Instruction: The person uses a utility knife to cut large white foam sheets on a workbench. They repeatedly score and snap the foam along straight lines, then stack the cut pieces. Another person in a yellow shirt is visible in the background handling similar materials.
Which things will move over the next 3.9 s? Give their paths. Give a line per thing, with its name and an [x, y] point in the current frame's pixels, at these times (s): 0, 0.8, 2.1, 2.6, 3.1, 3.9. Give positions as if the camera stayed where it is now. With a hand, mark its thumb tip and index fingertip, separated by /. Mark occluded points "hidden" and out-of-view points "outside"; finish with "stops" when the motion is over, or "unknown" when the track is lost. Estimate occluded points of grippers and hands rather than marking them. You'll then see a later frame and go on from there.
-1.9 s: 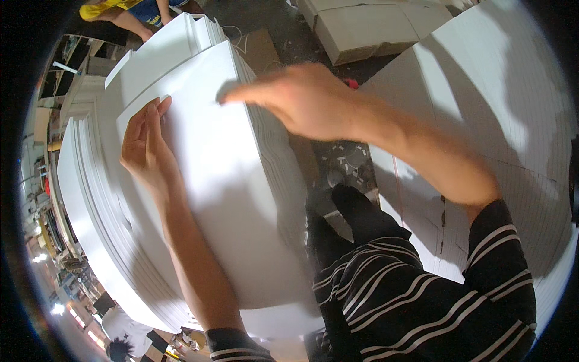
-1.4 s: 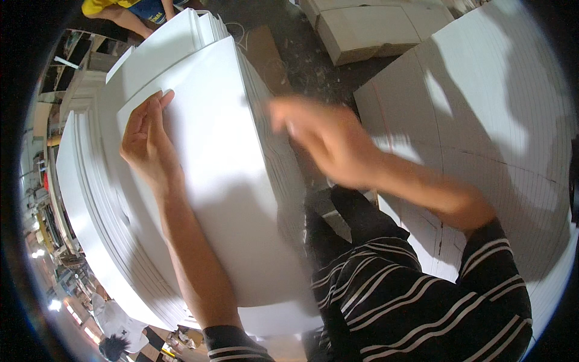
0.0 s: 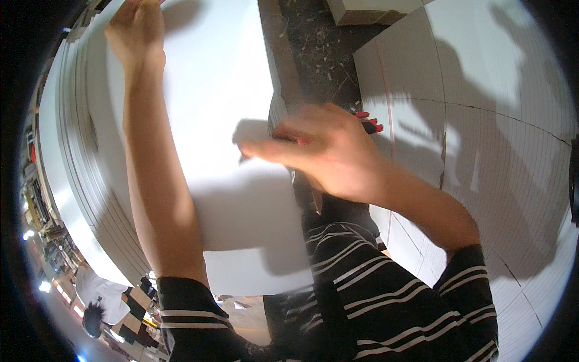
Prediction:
red and black utility knife: [303, 138] [340, 170] [293, 123] [317, 206] [348, 264] [320, 247]
large white notched sheet: [199, 100] [199, 100] [199, 100] [199, 100] [199, 100] [200, 120]
right hand: [284, 147]/[247, 138] [323, 189]/[284, 201] [281, 138]/[239, 134] [306, 222]/[273, 219] [335, 271]/[312, 270] [311, 246]/[290, 251]

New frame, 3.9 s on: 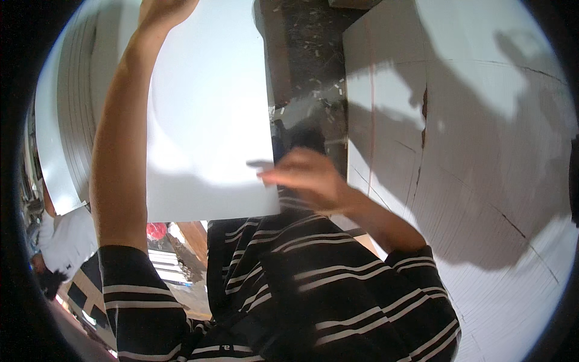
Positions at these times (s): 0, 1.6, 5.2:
red and black utility knife: [294, 175] [340, 39] [329, 162]
large white notched sheet: [185, 59] [49, 191] hidden
right hand: [283, 177]/[257, 173] [317, 54]/[335, 24] [323, 178]/[334, 158]

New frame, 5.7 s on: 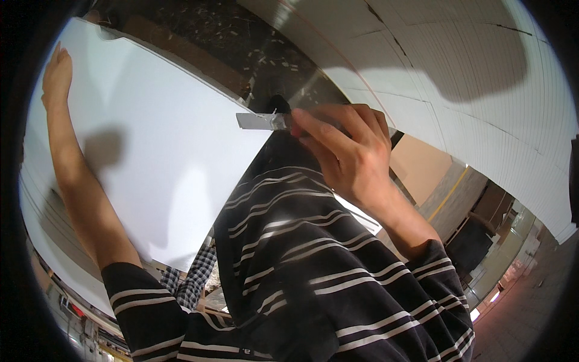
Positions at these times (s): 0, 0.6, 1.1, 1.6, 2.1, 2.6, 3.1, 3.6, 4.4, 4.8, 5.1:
red and black utility knife: [303, 123] [279, 94] [229, 55] [188, 23] [168, 16] [139, 11] [124, 2] outside outside [231, 11] outside
right hand: [313, 137]/[301, 116] [296, 108]/[274, 84] [243, 66]/[221, 44] [196, 33]/[179, 19] [180, 19]/[158, 13] [145, 15]/[133, 12] [124, 2]/outside outside outside [210, 11]/[212, 10] unknown

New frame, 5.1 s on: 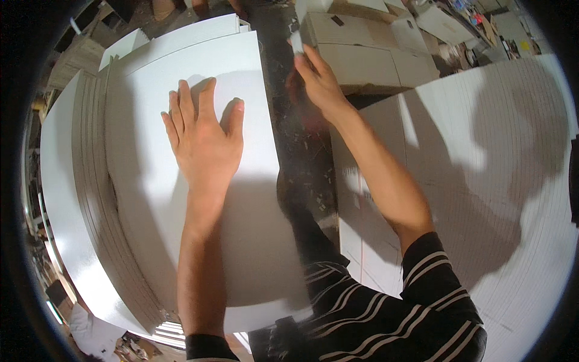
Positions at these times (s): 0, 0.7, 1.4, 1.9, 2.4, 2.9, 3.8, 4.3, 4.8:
red and black utility knife: [304, 68] [262, 31] [298, 142] [267, 37] [294, 165] [303, 193] [295, 191] [300, 199] [344, 298]
left hand: [239, 107]/[215, 82] [228, 107]/[209, 86] [214, 109]/[204, 88] [204, 109]/[201, 88] [203, 102]/[201, 81] [200, 98]/[197, 78] [178, 82]/[180, 72] [199, 67]/[199, 59] [214, 55]/[209, 46]
right hand: [296, 65]/[295, 49] [256, 35]/[243, 28] [284, 150]/[265, 139] [255, 42]/[245, 30] [279, 174]/[258, 163] [283, 212]/[259, 209] [286, 195]/[265, 189] [296, 207]/[271, 204] [323, 314]/[307, 317]

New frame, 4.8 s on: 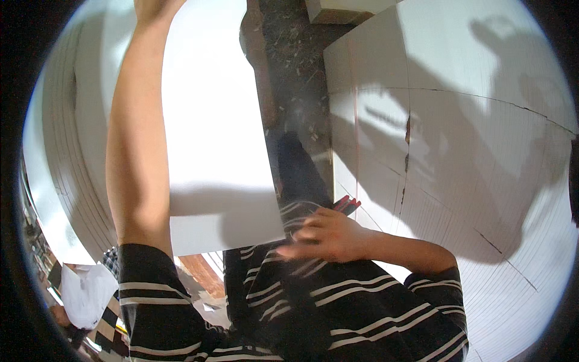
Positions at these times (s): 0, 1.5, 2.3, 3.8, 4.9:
red and black utility knife: [326, 223] [339, 188] [284, 174] [118, 163] [217, 249]
large white notched sheet: [172, 72] [172, 72] [147, 117] [59, 159] [47, 165]
left hand: outside [286, 213]/[296, 199] [193, 247]/[180, 242] [68, 228]/[64, 227] [120, 149]/[112, 147]
right hand: [300, 245]/[276, 245] [340, 175]/[336, 162] [264, 175]/[244, 158] [96, 157]/[108, 149] [202, 227]/[215, 209]

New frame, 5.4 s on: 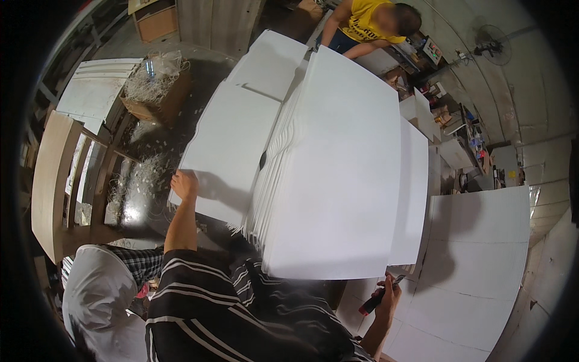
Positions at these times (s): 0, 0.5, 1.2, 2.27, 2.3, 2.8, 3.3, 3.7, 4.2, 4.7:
red and black utility knife: [379, 295] [374, 290] [378, 285] [414, 306] [415, 306] [413, 293] [398, 295] [390, 297] [417, 298] [421, 290]
large white notched sheet: [231, 149] [227, 148] [147, 134] [465, 274] [463, 272] [431, 240] [422, 237] [407, 227] [400, 231] [400, 231]
left hand: [190, 173]/[178, 172] [190, 161]/[180, 171] [96, 181]/[99, 173] [431, 250]/[429, 260] [430, 251]/[428, 261] [396, 279]/[395, 280] [398, 287]/[404, 275] [389, 281]/[403, 268] [434, 229]/[434, 212] [421, 206]/[422, 197]
right hand: [389, 276]/[385, 273] [382, 271]/[378, 269] [375, 272]/[370, 270] [417, 297]/[408, 298] [416, 297]/[409, 298] [409, 286]/[407, 289] [403, 282]/[395, 281] [395, 291]/[386, 290] [415, 302]/[416, 294] [422, 292]/[422, 288]

